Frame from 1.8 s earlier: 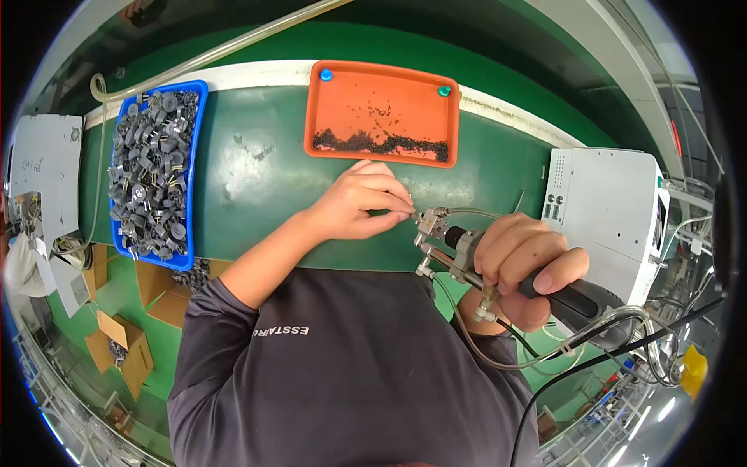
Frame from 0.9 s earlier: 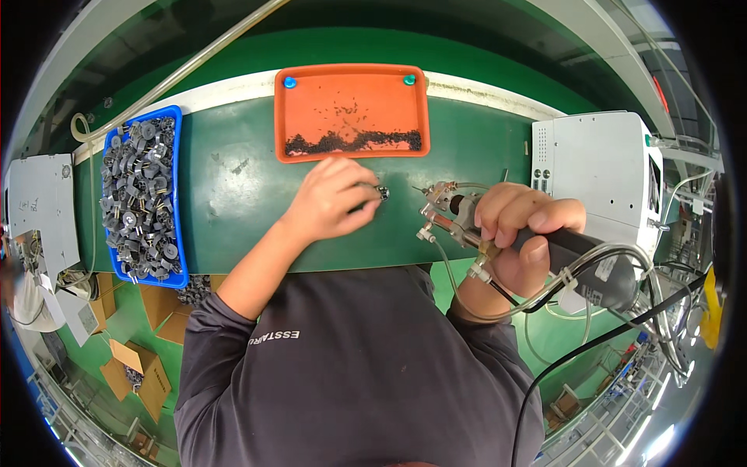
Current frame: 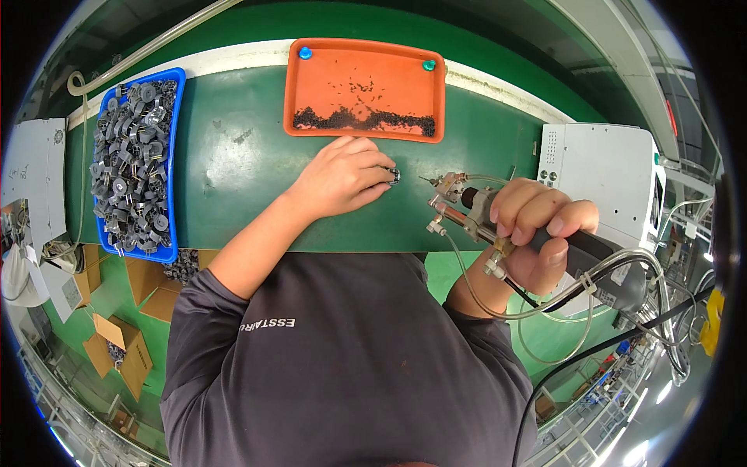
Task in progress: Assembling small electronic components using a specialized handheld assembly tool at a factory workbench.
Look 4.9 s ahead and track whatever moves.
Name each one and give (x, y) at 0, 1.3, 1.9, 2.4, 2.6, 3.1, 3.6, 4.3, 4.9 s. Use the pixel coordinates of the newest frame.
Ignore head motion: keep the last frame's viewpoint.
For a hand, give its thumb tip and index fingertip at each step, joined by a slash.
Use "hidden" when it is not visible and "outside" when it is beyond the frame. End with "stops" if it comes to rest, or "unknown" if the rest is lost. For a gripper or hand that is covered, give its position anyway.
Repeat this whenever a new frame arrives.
electric screwdriver with screw feeder: (542, 236) (537, 252) (554, 230) (527, 236) (522, 230) (516, 233) (505, 227) (534, 240) (551, 263)
gray electrical plug: hidden hidden hidden hidden hidden hidden hidden (158, 35) (179, 33)
left hand: (383, 188)/(387, 180) (389, 181)/(391, 172) (381, 190)/(384, 181) (381, 187)/(385, 178) (379, 186)/(385, 176) (380, 189)/(386, 179) (382, 186)/(385, 179) (112, 138)/(107, 138) (178, 38)/(183, 28)
right hand: (564, 257)/(562, 218) (565, 286)/(559, 246) (574, 252)/(574, 218) (542, 261)/(540, 222) (525, 263)/(527, 221) (512, 264)/(515, 224) (462, 232)/(482, 214) (537, 268)/(541, 220) (548, 284)/(553, 247)

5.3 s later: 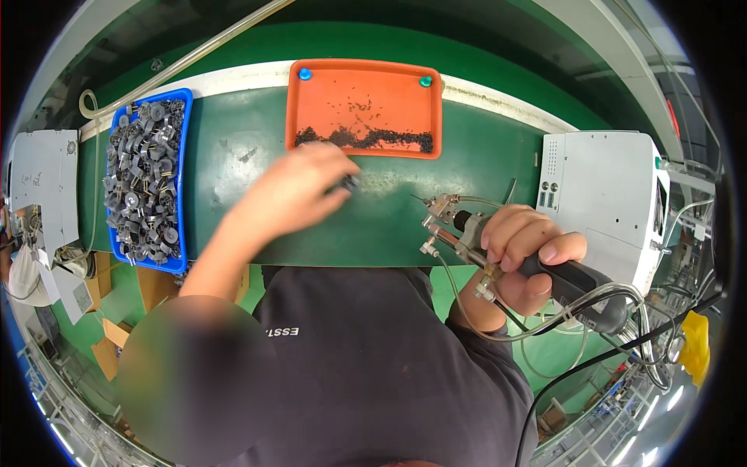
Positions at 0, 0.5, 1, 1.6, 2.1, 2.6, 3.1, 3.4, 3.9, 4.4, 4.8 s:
electric screwdriver with screw feeder: (528, 259) (518, 260) (508, 252) (503, 244) (529, 266) (510, 257) (496, 250) (495, 254) (479, 259) (536, 272) (532, 264)
gray electrical plug: (349, 183) (394, 197) (395, 197) (395, 196) (391, 196) (394, 196) (394, 195) (395, 196) (392, 193) hidden hidden
left hand: (342, 191)/(351, 172) (386, 216)/(391, 194) (384, 209)/(392, 194) (385, 208)/(389, 200) (383, 207)/(389, 196) (386, 206)/(390, 198) (384, 206)/(389, 197) (387, 207)/(391, 198) (383, 203)/(384, 199) (175, 137)/(171, 135) (127, 128)/(121, 122)
right hand: (535, 297)/(547, 254) (523, 294)/(530, 249) (516, 285)/(521, 242) (495, 258)/(501, 234) (555, 292)/(558, 247) (529, 279)/(529, 242) (496, 274)/(504, 239) (495, 277)/(505, 244) (429, 262)/(463, 237) (564, 313)/(575, 260) (534, 300)/(552, 246)

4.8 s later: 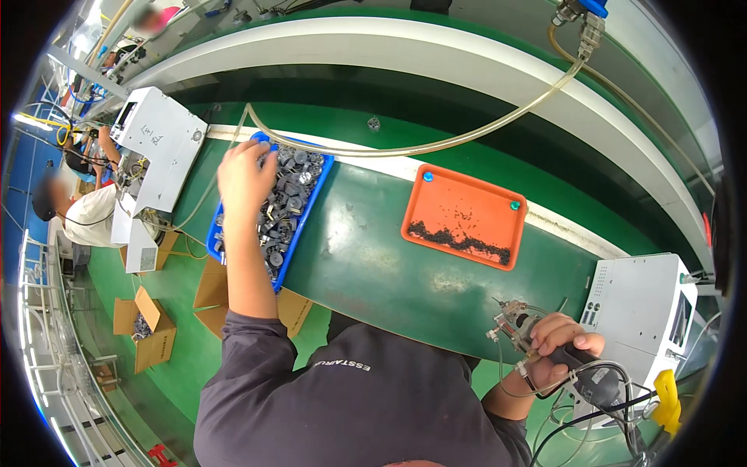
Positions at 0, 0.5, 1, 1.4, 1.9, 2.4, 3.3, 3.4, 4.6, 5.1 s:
electric screwdriver with screw feeder: (560, 350) (561, 361) (567, 347) (553, 339) (544, 330) (540, 318) (544, 335) (543, 334) (575, 356) (563, 340)
gray electrical plug: (373, 123) (378, 131) (456, 249) (472, 289) (471, 289) (471, 290) (471, 289) (471, 289) (438, 261) hidden
left hand: (270, 155)/(266, 148) (379, 132)/(382, 129) (445, 261)/(444, 252) (463, 300)/(467, 292) (463, 299)/(467, 293) (466, 298)/(466, 292) (462, 296)/(466, 290) (462, 297)/(466, 290) (433, 268)/(434, 264) (248, 158)/(242, 161)
right hand: (556, 376)/(577, 339) (556, 372)/(570, 345) (571, 360)/(583, 335) (555, 351)/(567, 330) (544, 343)/(558, 324) (539, 312)/(544, 303) (551, 355)/(557, 325) (549, 353)/(555, 325) (586, 379)/(593, 347) (564, 353)/(571, 326)

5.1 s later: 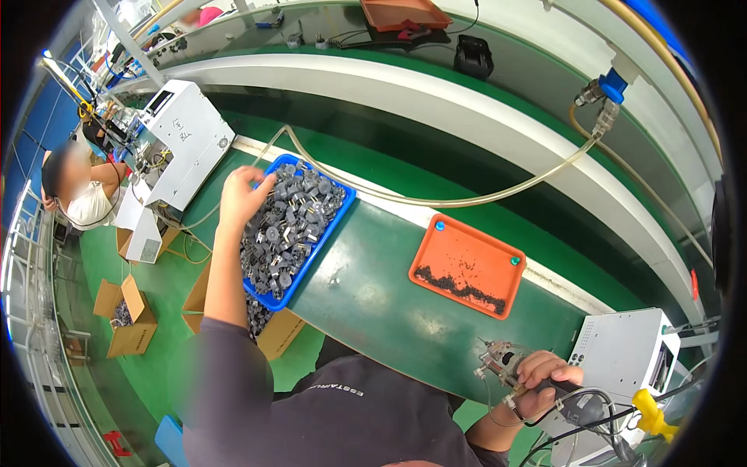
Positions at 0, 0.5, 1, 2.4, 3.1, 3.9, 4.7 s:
electric screwdriver with screw feeder: (549, 383) (537, 409) (549, 389) (532, 375) (546, 383) (529, 376) (535, 387)
gray electrical plug: hidden hidden (375, 195) (464, 336) stops
left hand: (276, 177)/(269, 178) (293, 138)/(300, 125) (370, 201)/(381, 188) (455, 344)/(461, 340) (453, 344)/(459, 339) stops
right hand: (549, 394)/(556, 372) (529, 418)/(542, 398) (538, 409)/(553, 384) (527, 393)/(537, 370) (551, 397)/(560, 376) (527, 393)/(535, 371) (527, 393)/(538, 375)

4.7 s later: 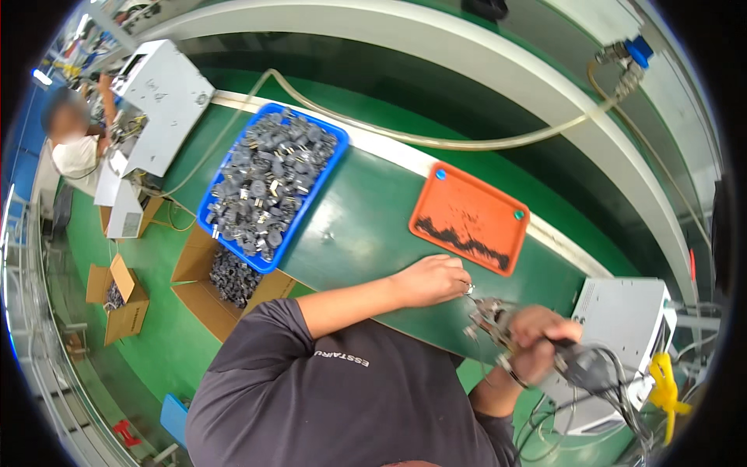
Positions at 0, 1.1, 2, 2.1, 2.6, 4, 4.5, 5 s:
electric screwdriver with screw feeder: (551, 346) (564, 327) (559, 326) (559, 320) (554, 302) (544, 300) (544, 315) (539, 307)
blue plastic tray: (272, 187) (268, 183) (264, 213) (258, 227) (204, 289) (194, 282) (227, 261) (228, 295)
pile of gray plugs: (270, 184) (270, 182) (265, 210) (259, 223) (200, 288) (217, 272) stops
left hand: (457, 291)/(457, 287) (212, 213)/(196, 204) (240, 282)/(242, 256) (233, 293)/(236, 269) (199, 353)/(197, 329) (185, 305)/(176, 297) (220, 279)/(223, 266) (222, 327)/(221, 311)
right hand: (544, 353)/(553, 332) (572, 336)/(580, 313) (581, 313)/(576, 301) (582, 308)/(578, 294) (586, 290)/(576, 277) (581, 285)/(567, 271) (583, 305)/(570, 287) (579, 298)/(568, 278)

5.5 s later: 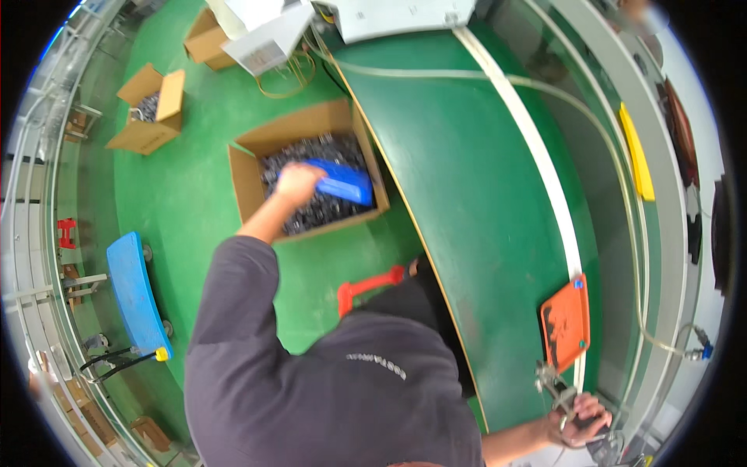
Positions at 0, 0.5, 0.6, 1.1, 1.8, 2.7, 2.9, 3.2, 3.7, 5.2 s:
electric screwdriver with screw feeder: (580, 414) (567, 403) (566, 403) (576, 411) (577, 406) (556, 399) (555, 381) (567, 373) (572, 426) (607, 437)
blue plastic tray: (336, 183) (315, 205) (314, 211) (314, 185) (332, 200) (349, 198) (333, 201) (278, 173) (298, 127) (513, 216)
left hand: (313, 183)/(322, 179) (295, 215)/(305, 207) (294, 223)/(304, 214) (286, 202)/(293, 191) (297, 203)/(305, 195) (325, 197)/(328, 195) (309, 203)/(314, 197) (248, 203)/(246, 195) (220, 203)/(248, 185) (509, 292)/(533, 275)
right hand: (602, 424)/(603, 414) (588, 427)/(586, 421) (591, 422)/(588, 416) (601, 422)/(601, 411) (597, 417)/(606, 404) (587, 432)/(582, 418) (586, 427)/(577, 424) (593, 421)/(586, 420) (588, 428)/(593, 420) (610, 463)/(623, 446)

